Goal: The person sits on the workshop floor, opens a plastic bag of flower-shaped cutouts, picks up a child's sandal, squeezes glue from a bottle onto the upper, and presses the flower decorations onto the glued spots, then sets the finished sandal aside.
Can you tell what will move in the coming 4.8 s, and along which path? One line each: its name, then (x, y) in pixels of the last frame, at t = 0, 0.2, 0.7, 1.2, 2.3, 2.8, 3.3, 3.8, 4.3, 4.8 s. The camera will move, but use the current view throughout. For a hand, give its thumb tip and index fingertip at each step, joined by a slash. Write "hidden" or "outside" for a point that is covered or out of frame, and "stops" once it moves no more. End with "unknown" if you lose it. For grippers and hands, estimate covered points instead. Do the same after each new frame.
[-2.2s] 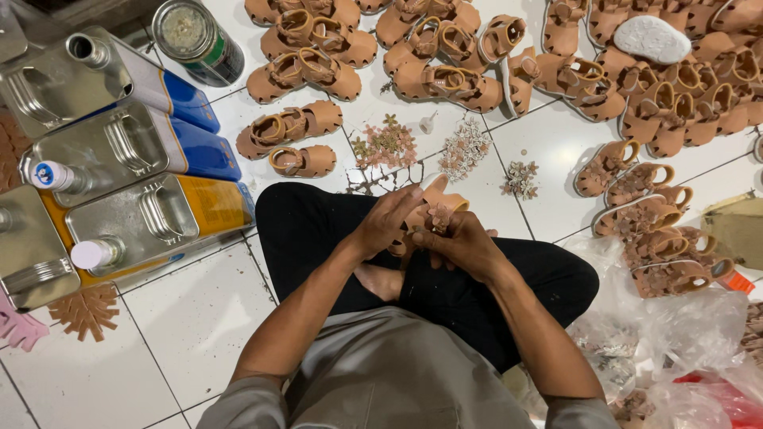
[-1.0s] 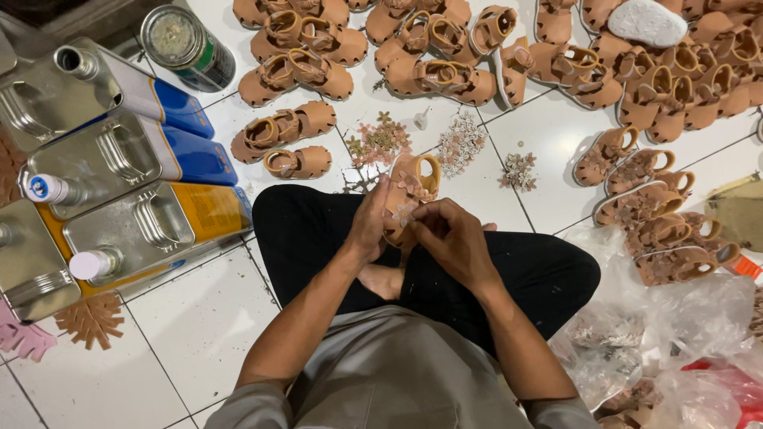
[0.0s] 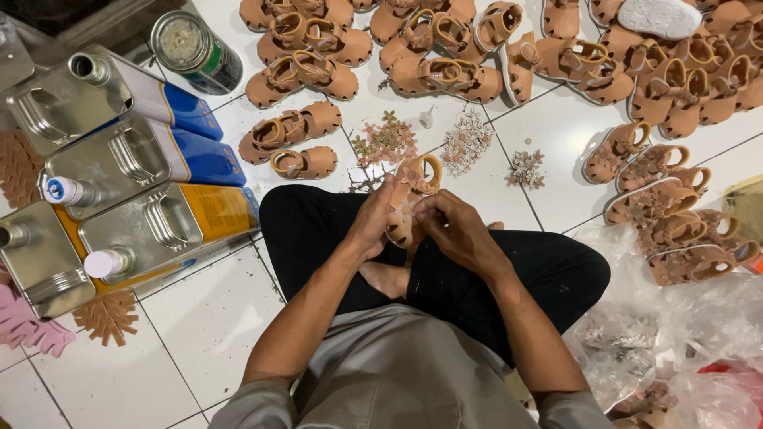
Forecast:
tan child's sandal with flower decorations: (411, 198) (408, 194) (364, 181) (363, 159) (398, 166) stops
small white glue bottle: (426, 118) (426, 118) (426, 118) (436, 138) (448, 209) (445, 209) (445, 209) (447, 209) (447, 208) (456, 206)
left hand: (387, 177)/(407, 182) (384, 173)/(410, 181) (335, 168)/(361, 160) (343, 180)/(335, 150) (386, 200)/(380, 164) (386, 202)/(381, 166) (386, 202)/(381, 166) (387, 201)/(383, 166) (389, 201)/(382, 168) (385, 197)/(375, 167)
right hand: (420, 217)/(419, 212) (420, 209)/(421, 209) (432, 157)/(450, 139) (426, 139)/(439, 142) (457, 216)/(464, 201) (454, 216)/(460, 201) (454, 216)/(459, 202) (455, 214)/(462, 201) (453, 212)/(458, 203) (468, 212)/(474, 198)

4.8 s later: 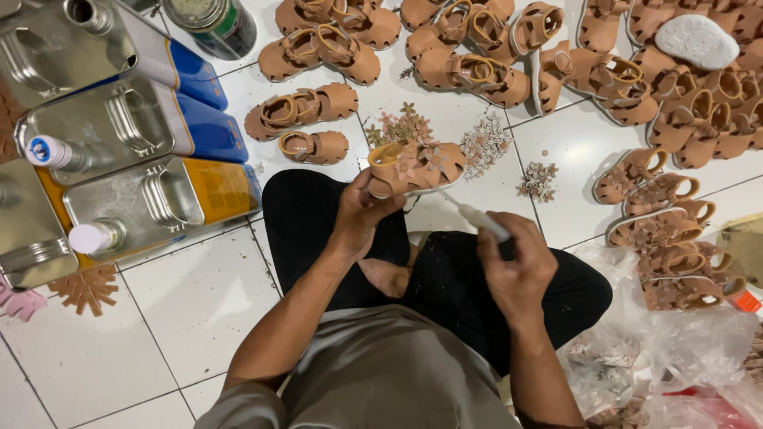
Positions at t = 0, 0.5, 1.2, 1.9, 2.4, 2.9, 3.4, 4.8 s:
tan child's sandal with flower decorations: (416, 168) (362, 146) (360, 144) (379, 155) (388, 155) (418, 162) (424, 167) (425, 193)
small white glue bottle: (482, 220) (485, 154) (448, 109) stops
small flower cutout: hidden hidden hidden (481, 175) (470, 167) (468, 188) (435, 183) hidden
left hand: (403, 199)/(393, 164) (354, 178)/(342, 144) (352, 172)/(342, 142) (367, 186)/(360, 153) (376, 187)/(370, 155) (406, 196)/(398, 158) (416, 203)/(405, 162) (404, 193)/(406, 170)
right hand: (490, 227)/(499, 213) (477, 163)/(484, 159) (449, 124)/(460, 116) (474, 165)/(483, 164) (470, 161)/(477, 163) (475, 191)/(472, 187) (441, 188)/(439, 190) (486, 202)/(482, 205)

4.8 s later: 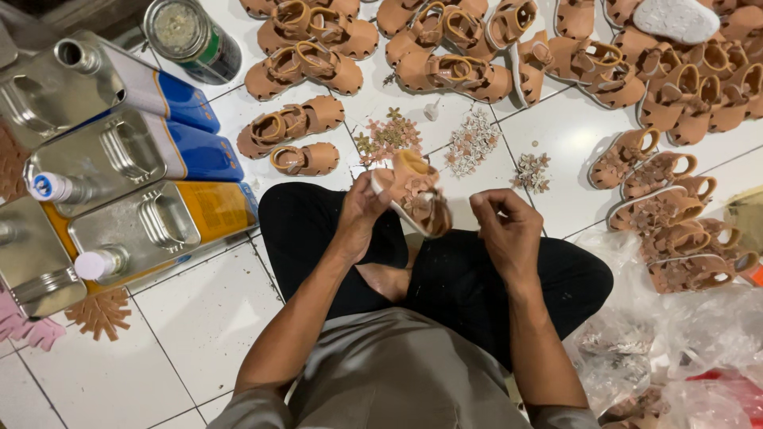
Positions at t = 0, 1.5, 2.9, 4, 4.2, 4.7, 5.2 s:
tan child's sandal with flower decorations: (412, 194) (422, 223) (418, 212) (454, 214) (474, 211) (517, 230) (586, 246)
clear plastic bag: (624, 269) (624, 269) (681, 335) (762, 335) (701, 328) (701, 354) (701, 354)
left hand: (390, 196)/(393, 174) (417, 192)/(426, 186) (416, 177)/(426, 184) (457, 175)/(468, 190) (479, 171)/(489, 187) (528, 189)/(536, 207) (590, 210)/(583, 216)
right hand: (472, 197)/(469, 201) (418, 229)/(410, 233) (575, 259)/(590, 250) (685, 323)/(708, 315) (579, 308)/(593, 300) (542, 356)/(566, 344) (610, 262)/(616, 253)

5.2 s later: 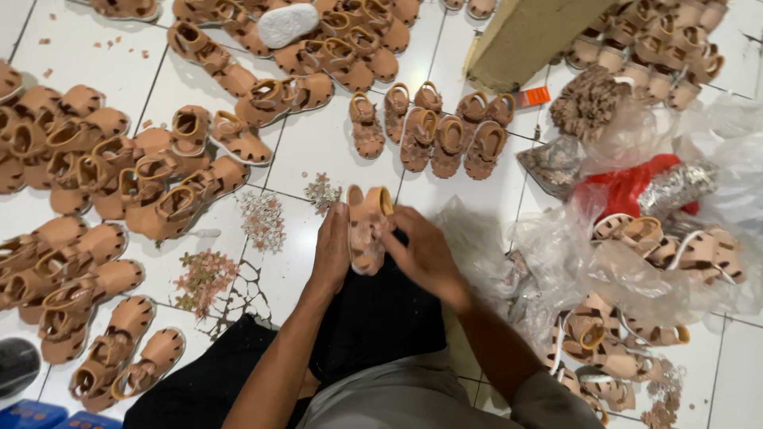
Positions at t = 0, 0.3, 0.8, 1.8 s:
tan child's sandal with flower decorations: (368, 229) (388, 120) (347, 132) hidden
nested pair of plain tan sandals: (284, 99) (284, 99) (284, 99) (211, 23)
left hand: (338, 208)/(356, 205) (290, 242)/(300, 230) (246, 331)/(236, 321) (245, 338)/(228, 332)
right hand: (381, 230)/(385, 216) (388, 146)/(394, 131) (330, 122)/(329, 98) (240, 48)/(220, 3)

